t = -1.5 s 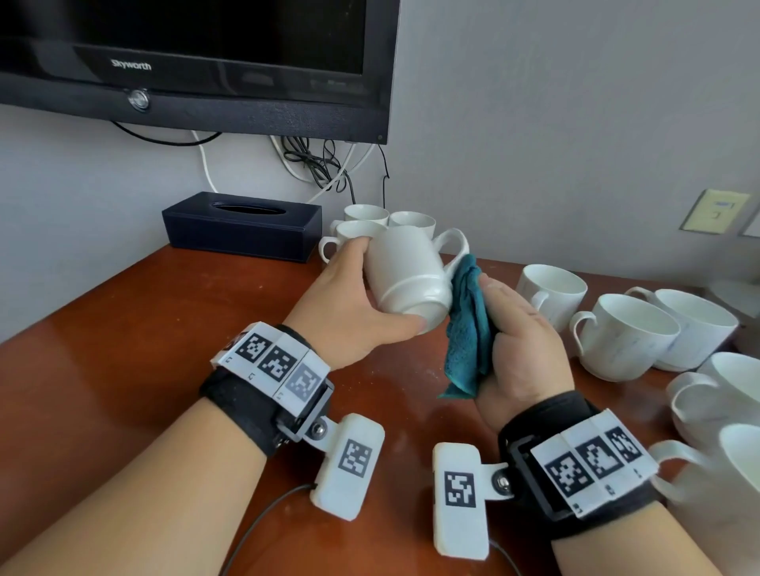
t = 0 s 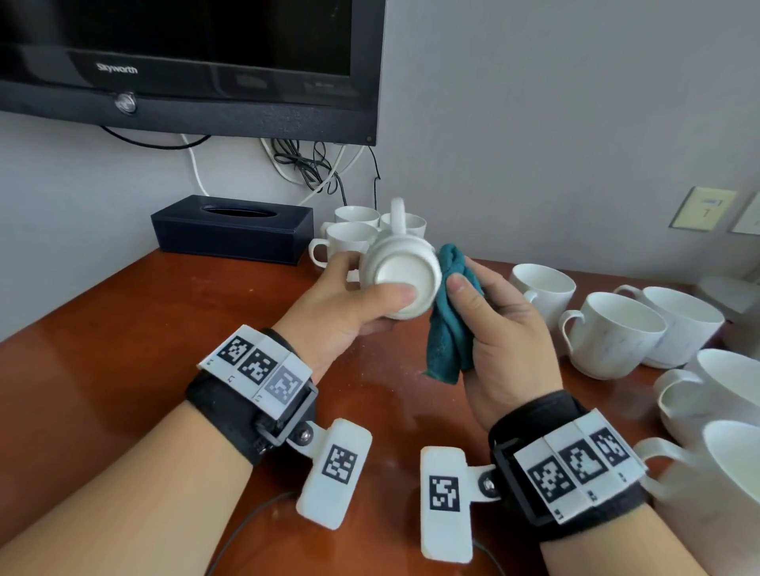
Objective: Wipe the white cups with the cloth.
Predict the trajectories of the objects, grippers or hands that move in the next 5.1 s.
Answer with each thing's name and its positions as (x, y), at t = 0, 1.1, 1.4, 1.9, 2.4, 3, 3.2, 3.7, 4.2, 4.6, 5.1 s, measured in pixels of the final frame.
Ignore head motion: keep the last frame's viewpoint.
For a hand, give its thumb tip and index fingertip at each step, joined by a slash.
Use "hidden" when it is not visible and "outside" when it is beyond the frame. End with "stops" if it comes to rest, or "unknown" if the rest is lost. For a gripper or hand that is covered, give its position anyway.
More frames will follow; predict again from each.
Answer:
teal cloth: (450, 316) (461, 337) (458, 357) (420, 380) (457, 365) (450, 378) (441, 370) (424, 337) (410, 320) (406, 310) (424, 304)
white cup: (400, 271) (391, 293) (401, 296) (404, 309) (399, 320) (417, 309) (418, 298) (417, 279) (409, 264) (404, 256) (404, 256)
left hand: (414, 301)/(389, 258) (409, 334)/(383, 243) (402, 355)/(401, 244) (435, 302)/(414, 279) (400, 309)/(398, 255) (399, 338)/(414, 277) (396, 329)/(406, 275) (387, 295)/(388, 249) (378, 266)/(365, 263) (366, 259)/(361, 261) (367, 252)/(364, 258)
right hand: (457, 283)/(448, 258) (471, 276)/(450, 298) (450, 288)/(446, 301) (397, 328)/(398, 323) (446, 290)/(448, 289) (430, 307)/(426, 295) (425, 305)/(425, 283) (416, 289)/(419, 271) (403, 279)/(409, 269) (397, 271)/(401, 267) (409, 263)/(413, 278)

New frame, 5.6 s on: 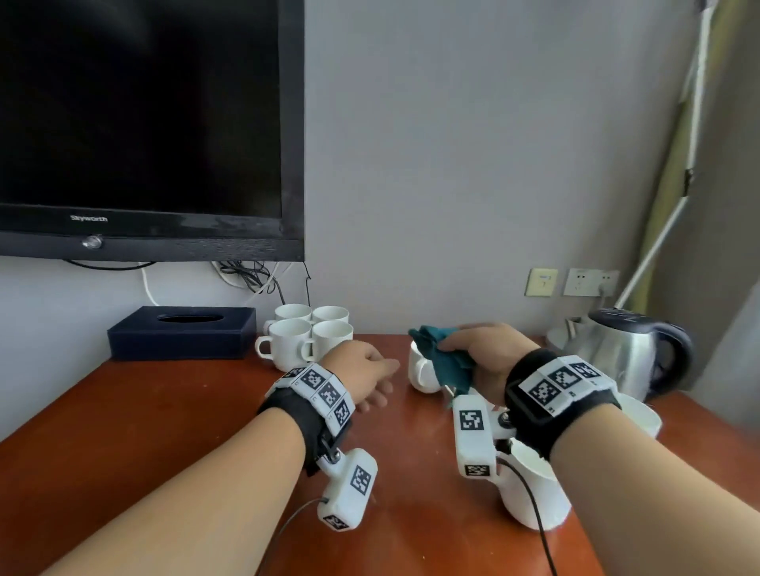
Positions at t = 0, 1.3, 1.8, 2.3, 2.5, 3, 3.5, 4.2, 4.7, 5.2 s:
teal cloth: (444, 356) (511, 375) (396, 385) (378, 383) (369, 378) (361, 399) (353, 418) (351, 419) (367, 408) (367, 408)
white cup: (533, 488) (423, 406) (350, 402) (343, 409) (345, 415) (339, 414) (336, 406) (331, 402) (334, 412) (335, 417)
left hand: (399, 362)/(390, 374) (400, 373)/(394, 393) (324, 373)/(323, 392) (331, 363)/(320, 393) (340, 363)/(327, 395) (329, 367)/(319, 394) (317, 369)/(310, 393) (312, 367)/(307, 391) (316, 365)/(314, 384) (318, 371)/(315, 388)
right hand: (446, 356)/(440, 351) (510, 369)/(491, 341) (393, 368)/(382, 355) (368, 375)/(372, 361) (358, 386)/(355, 367) (351, 403)/(344, 382) (347, 429)/(332, 408) (342, 427)/(331, 404) (353, 402)/(348, 376) (358, 392)/(355, 371)

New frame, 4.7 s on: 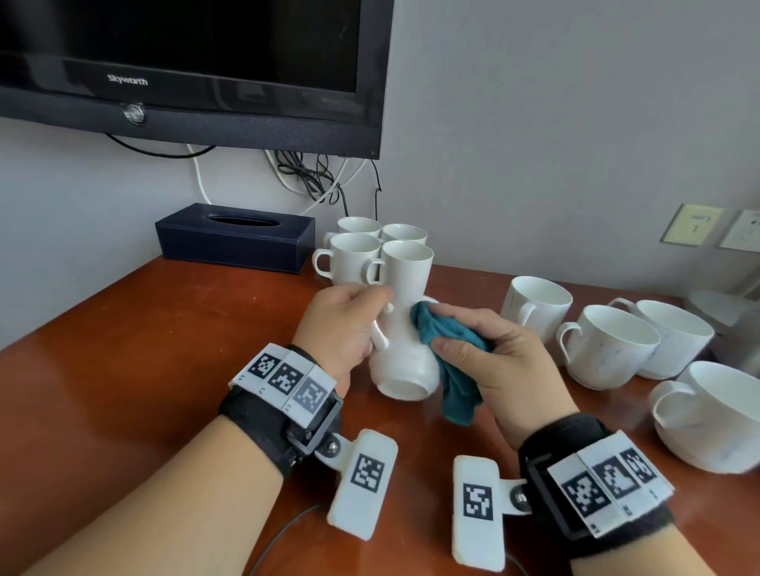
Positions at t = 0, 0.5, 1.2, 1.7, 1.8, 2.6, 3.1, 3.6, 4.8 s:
teal cloth: (455, 356) (455, 356) (466, 352) (445, 368) (455, 358) (470, 346) (459, 350) (446, 355) (491, 346)
white cup: (404, 353) (405, 360) (412, 360) (395, 335) (404, 354) (416, 351) (399, 337) (392, 306) (436, 345)
left hand: (387, 289)/(383, 313) (389, 297)/(384, 318) (388, 301)/(385, 324) (363, 291)/(360, 308) (377, 293)/(371, 316) (382, 291)/(376, 316) (367, 287)/(350, 306) (354, 278)/(354, 297) (430, 315)/(423, 298)
right hand: (435, 345)/(433, 309) (444, 334)/(443, 304) (456, 325)/(454, 297) (434, 349)/(425, 317) (449, 332)/(441, 304) (463, 318)/(458, 292) (458, 326)/(450, 293) (441, 347)/(434, 304) (483, 310)/(478, 298)

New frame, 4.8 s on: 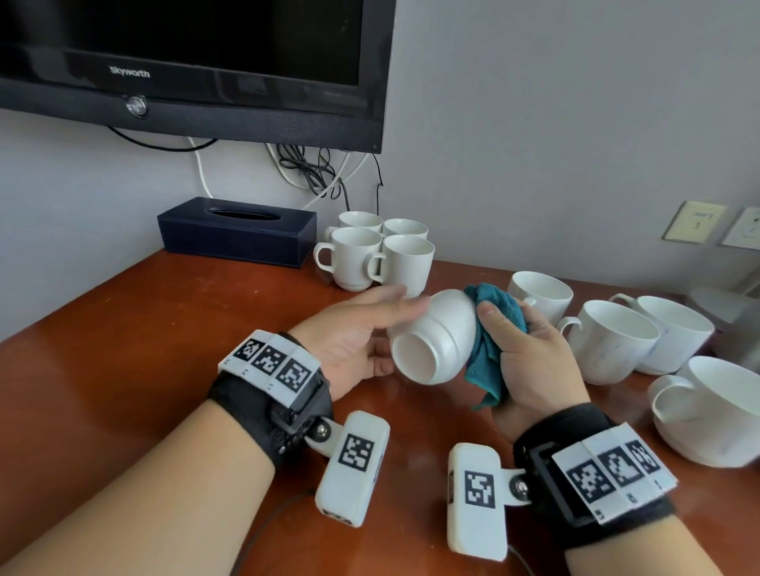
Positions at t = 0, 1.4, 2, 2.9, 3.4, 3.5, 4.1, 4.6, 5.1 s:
teal cloth: (490, 338) (495, 330) (480, 335) (477, 336) (486, 332) (486, 333) (496, 337) (467, 341) (455, 348)
white cup: (436, 337) (442, 325) (432, 314) (424, 295) (432, 291) (432, 292) (447, 300) (422, 280) (410, 259)
left hand: (430, 307)/(424, 291) (447, 338)/(436, 298) (445, 317)/(435, 306) (413, 273)/(432, 277) (423, 283)/(440, 284) (422, 286)/(440, 280) (454, 341)/(416, 273) (441, 328)/(394, 261) (432, 307)/(382, 243)
right hand: (483, 303)/(479, 291) (492, 297)/(489, 264) (487, 295)/(472, 266) (482, 296)/(476, 265) (490, 290)/(477, 266) (488, 292)/(477, 267) (499, 287)/(474, 276) (482, 293)/(456, 278) (461, 296)/(436, 303)

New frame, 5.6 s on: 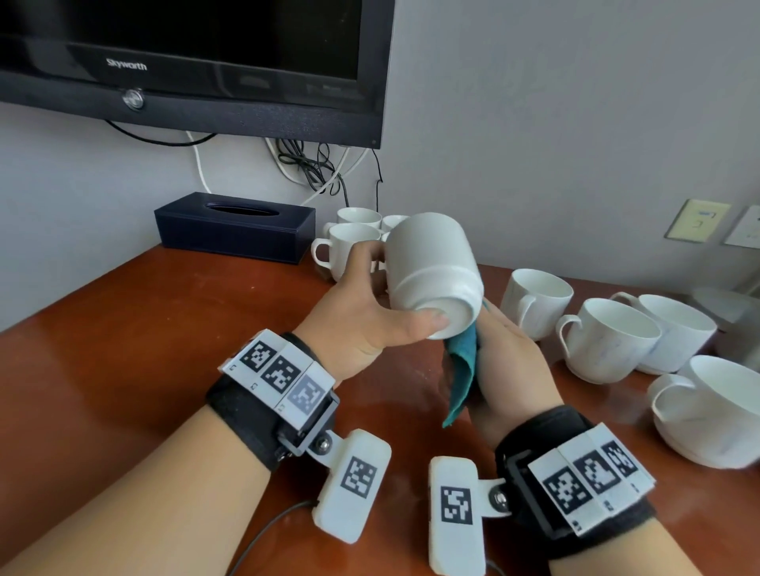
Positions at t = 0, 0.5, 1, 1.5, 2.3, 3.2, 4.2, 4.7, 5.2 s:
teal cloth: (462, 366) (466, 353) (444, 336) (484, 334) (466, 367) (451, 369) (497, 331) (485, 312) (461, 291)
white cup: (432, 273) (429, 279) (398, 269) (433, 308) (424, 286) (414, 320) (462, 287) (489, 261) (473, 249)
left hand: (442, 322)/(403, 250) (442, 324)/(405, 253) (414, 265)/(380, 255) (435, 299)/(438, 297) (416, 348)/(404, 233) (417, 370)/(421, 274) (445, 295)/(443, 285) (447, 278)/(461, 256) (411, 222)/(428, 225)
right hand: (459, 294)/(436, 300) (471, 291)/(449, 278) (457, 295)/(435, 268) (489, 293)/(462, 284) (466, 290)/(431, 303) (441, 320)/(439, 308) (494, 296)/(482, 274) (473, 277)/(479, 261) (453, 262)/(455, 261)

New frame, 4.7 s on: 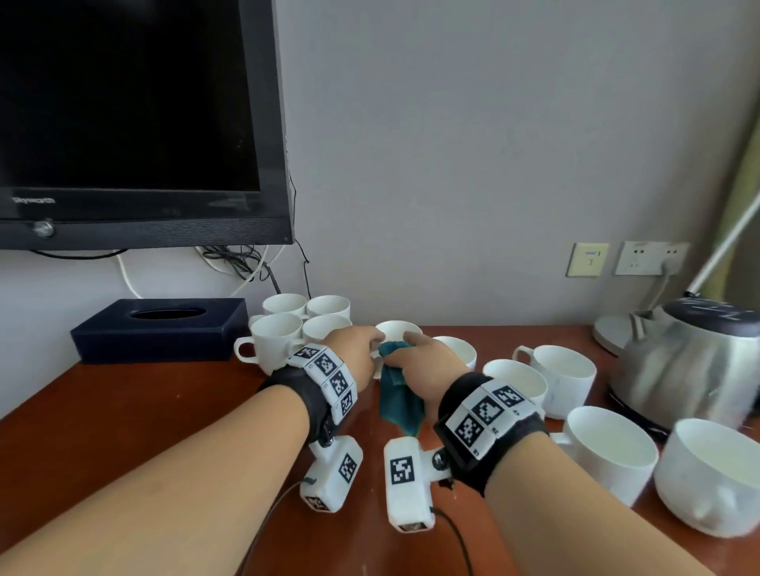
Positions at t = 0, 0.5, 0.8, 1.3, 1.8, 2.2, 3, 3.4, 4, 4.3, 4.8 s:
teal cloth: (400, 390) (381, 368) (376, 359) (384, 358) (375, 354) (370, 353) (373, 351) (377, 343) (491, 345) (500, 359) (440, 370)
white cup: (398, 340) (386, 329) (381, 319) (379, 316) (371, 311) (369, 310) (369, 309) (363, 311) (370, 320) stops
white cup: (457, 352) (457, 352) (457, 352) (457, 352) (457, 352) (457, 352) (457, 352) (457, 352) (457, 352) (446, 368) (380, 405)
left hand: (365, 359)/(378, 334) (323, 313)/(342, 311) (331, 317)/(332, 317) (355, 332)/(356, 324) (358, 337)/(341, 325) (354, 336)/(337, 330) (355, 344)/(337, 332) (350, 337)/(339, 326) (427, 369)/(412, 355) (433, 373)/(414, 386) (343, 362)/(341, 392)
right hand: (380, 362)/(392, 338) (369, 343)/(373, 339) (364, 337)/(366, 331) (372, 337)/(379, 317) (363, 333)/(372, 313) (349, 332)/(367, 313) (366, 322)/(371, 317) (364, 317)/(375, 310) (478, 325)/(462, 318) (499, 336)/(475, 322) (431, 351)/(408, 332)

